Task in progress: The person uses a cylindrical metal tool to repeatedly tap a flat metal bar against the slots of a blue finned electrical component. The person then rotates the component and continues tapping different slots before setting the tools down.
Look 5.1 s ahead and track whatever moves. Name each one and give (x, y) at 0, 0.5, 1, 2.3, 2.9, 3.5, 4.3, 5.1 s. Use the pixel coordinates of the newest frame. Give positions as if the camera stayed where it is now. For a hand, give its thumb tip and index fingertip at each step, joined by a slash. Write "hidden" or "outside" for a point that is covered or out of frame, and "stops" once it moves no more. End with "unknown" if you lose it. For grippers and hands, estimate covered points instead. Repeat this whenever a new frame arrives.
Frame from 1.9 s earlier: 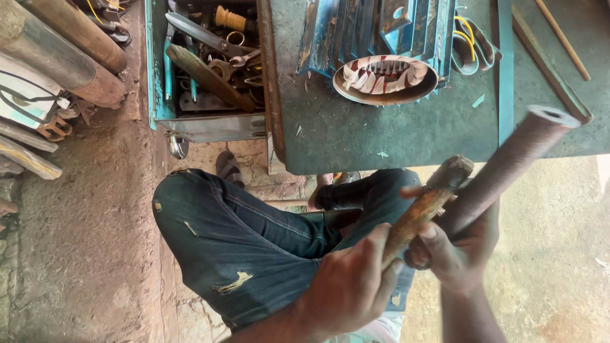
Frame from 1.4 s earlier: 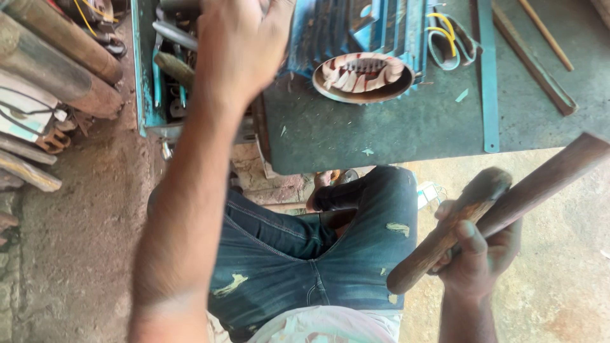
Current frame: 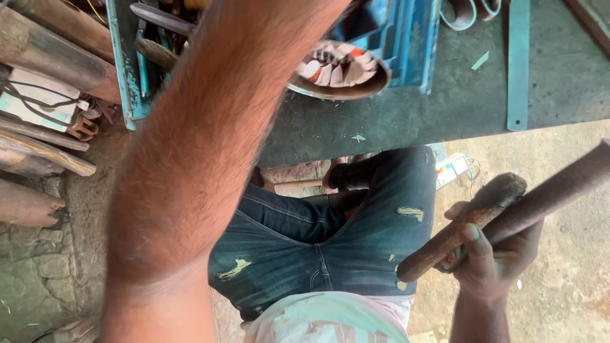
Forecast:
thick wooden stick: (460, 227) (441, 229) (432, 234) (328, 143) (320, 133) (347, 143) (341, 138) (335, 146)
cylindrical metal tool: (539, 202) (517, 193) (507, 199) (535, 218) (528, 177) (446, 156) (500, 176) (400, 139)
right hand: (472, 224)/(505, 190) (449, 224)/(481, 193) (440, 232)/(473, 190) (409, 189)/(430, 157) (425, 189)/(454, 161) (413, 190)/(440, 162) (449, 190)/(484, 177) (426, 188)/(427, 142)

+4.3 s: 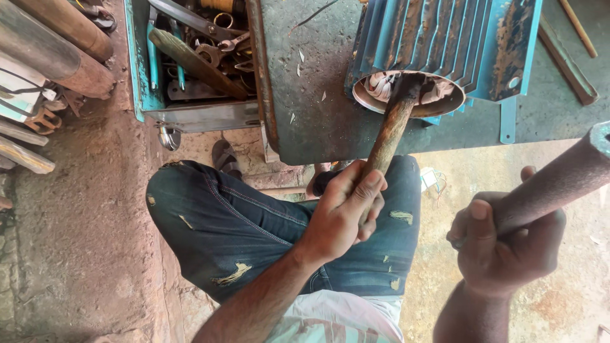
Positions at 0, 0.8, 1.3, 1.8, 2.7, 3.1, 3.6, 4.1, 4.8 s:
thick wooden stick: (388, 139) (377, 146) (560, 166) (565, 81) (556, 46) (564, 41) (557, 39) hidden hidden
cylindrical metal tool: (539, 193) (447, 148) outside hidden hidden hidden hidden hidden hidden
flat metal bar: (509, 114) (509, 114) (509, 114) (509, 114) (509, 114) (509, 114) (509, 114) (509, 114) (552, 101)
left hand: (373, 170)/(382, 189) (363, 177)/(369, 198) (443, 232)/(433, 228) (406, 106)/outside (401, 87)/outside (410, 106)/outside (407, 145)/(414, 51) (368, 193)/(358, 144) (336, 231)/(320, 194)
right hand: (489, 201)/(520, 192) (463, 196)/(477, 155) (559, 132)/outside (556, 42)/(583, 25) (540, 61)/(578, 36) (554, 56)/(581, 43) (538, 56)/(577, 37) (526, 56)/(558, 39) (534, 50)/(566, 20)

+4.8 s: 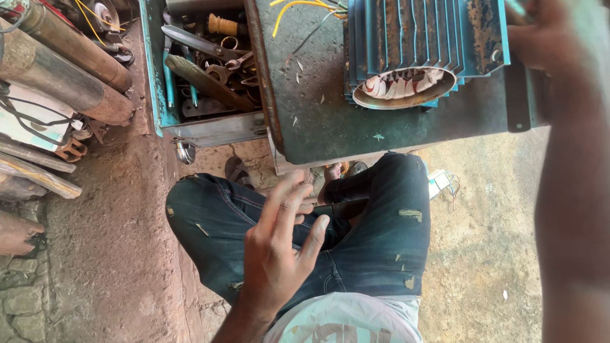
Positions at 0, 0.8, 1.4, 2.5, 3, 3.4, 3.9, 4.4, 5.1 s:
cylindrical metal tool: hidden (520, 185) (495, 181) (540, 154) (596, 159) (575, 138) (520, 151) (508, 133) (455, 127)
flat metal bar: (516, 76) (401, 215) (377, 186) (399, 219) (408, 237) (391, 209) (372, 191) (389, 190) (398, 191)
left hand: (326, 219)/(307, 186) (392, 258)/(397, 243) (369, 212)/(387, 214) (384, 258)/(384, 248) (382, 264)/(376, 255) (366, 249)/(363, 247) (368, 223)/(380, 223) (383, 212)/(402, 220) (387, 227)/(406, 234)
right hand: (500, 33)/(525, 2) (475, 201)/(479, 195) (456, 196)/(466, 186) (454, 169)/(482, 156) (518, 141)/(538, 140) (501, 143)/(516, 140) (472, 151)/(486, 153) (486, 163)/(510, 137) (445, 155)/(465, 110)

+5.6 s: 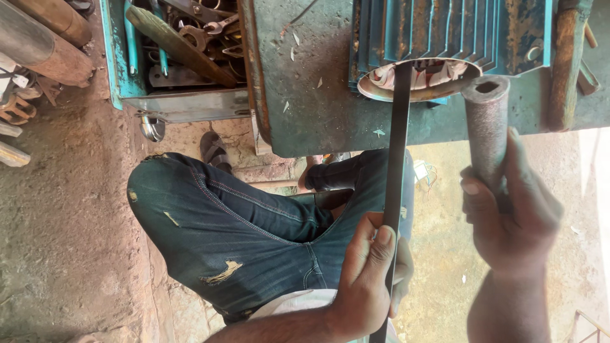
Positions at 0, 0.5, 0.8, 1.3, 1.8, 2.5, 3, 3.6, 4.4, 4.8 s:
cylindrical metal tool: (489, 148) (471, 149) (434, 140) (476, 149) (477, 142) (467, 148) (464, 152) (432, 148) (454, 147) (428, 149)
flat metal bar: (393, 198) (389, 189) (388, 187) (383, 189) (387, 191) (390, 191) (384, 191) stops
left hand: (383, 230)/(406, 236) (380, 198)/(403, 210) (382, 197)/(404, 215) (376, 211)/(393, 216) (378, 216)/(396, 223) (383, 223)/(396, 226) (376, 223)/(387, 222) (375, 222)/(388, 224) (374, 222)/(386, 220) (376, 226)/(387, 226)
right hand: (466, 174)/(503, 131) (459, 176)/(489, 133) (433, 181)/(460, 132) (457, 181)/(499, 138) (435, 179)/(468, 140) (449, 180)/(485, 138) (447, 182)/(481, 142) (422, 179)/(452, 137) (437, 177)/(467, 138) (415, 179)/(444, 136)

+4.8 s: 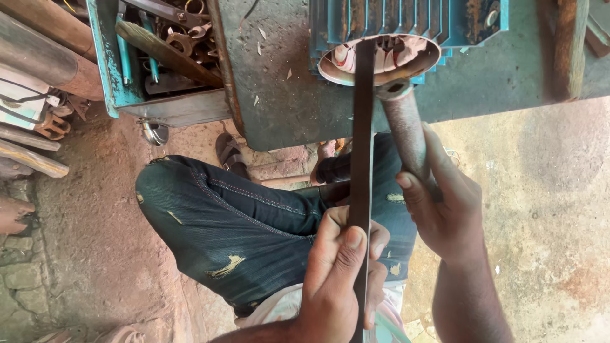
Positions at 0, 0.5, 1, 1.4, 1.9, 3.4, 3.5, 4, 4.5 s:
cylindrical metal tool: (410, 141) (427, 140) (425, 136) (432, 143) (445, 156) (444, 143) (468, 138) (469, 143) (524, 133)
flat metal bar: (360, 191) (355, 190) (357, 188) (378, 187) (385, 188) (389, 187) (390, 189) stops
left hand: (354, 226)/(370, 225) (349, 219)/(364, 220) (353, 224)/(368, 219) (370, 232)/(388, 228) (374, 227)/(400, 230) (381, 218)/(399, 235) (382, 218)/(399, 238) (381, 214)/(405, 228) (385, 215)/(397, 239)
right hand: (400, 173)/(424, 126) (413, 174)/(439, 128) (399, 168)/(421, 118) (419, 177)/(444, 130) (433, 182)/(448, 138) (445, 178)/(464, 122) (442, 172)/(449, 129) (454, 176)/(487, 119) (495, 168)/(551, 106)

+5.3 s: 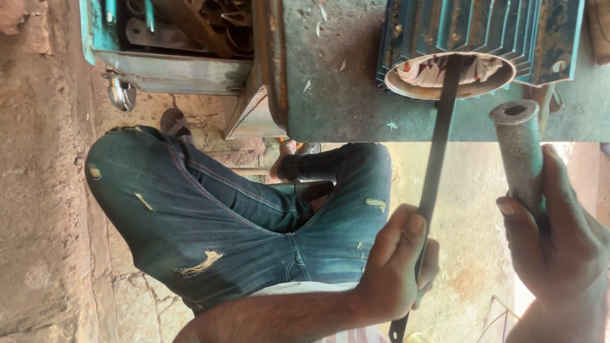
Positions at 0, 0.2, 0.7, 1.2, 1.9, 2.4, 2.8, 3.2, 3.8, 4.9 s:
cylindrical metal tool: (524, 170) (526, 172) (547, 171) (608, 174) (487, 158) (548, 156) (578, 144) outside (581, 215) outside
flat metal bar: (429, 195) (426, 191) (434, 193) (437, 197) (423, 198) (431, 199) (422, 201) (423, 204) (518, 231) (431, 199)
left hand: (415, 216)/(429, 239) (412, 211)/(425, 234) (423, 205)/(433, 233) (425, 211)/(433, 239) (414, 211)/(425, 241) (418, 208)/(432, 237) (405, 204)/(425, 232) (403, 227)/(422, 252) (472, 288)/(472, 293) (424, 190)/(431, 220)
right hand: (503, 194)/(550, 155) (505, 196)/(552, 156) (525, 207)/(570, 147) (539, 201)/(583, 145) (493, 206)/(514, 154) (541, 202)/(584, 146) (568, 195)/(597, 148) (574, 196)/(586, 181) (519, 236)/(536, 215) (577, 207)/(573, 196)

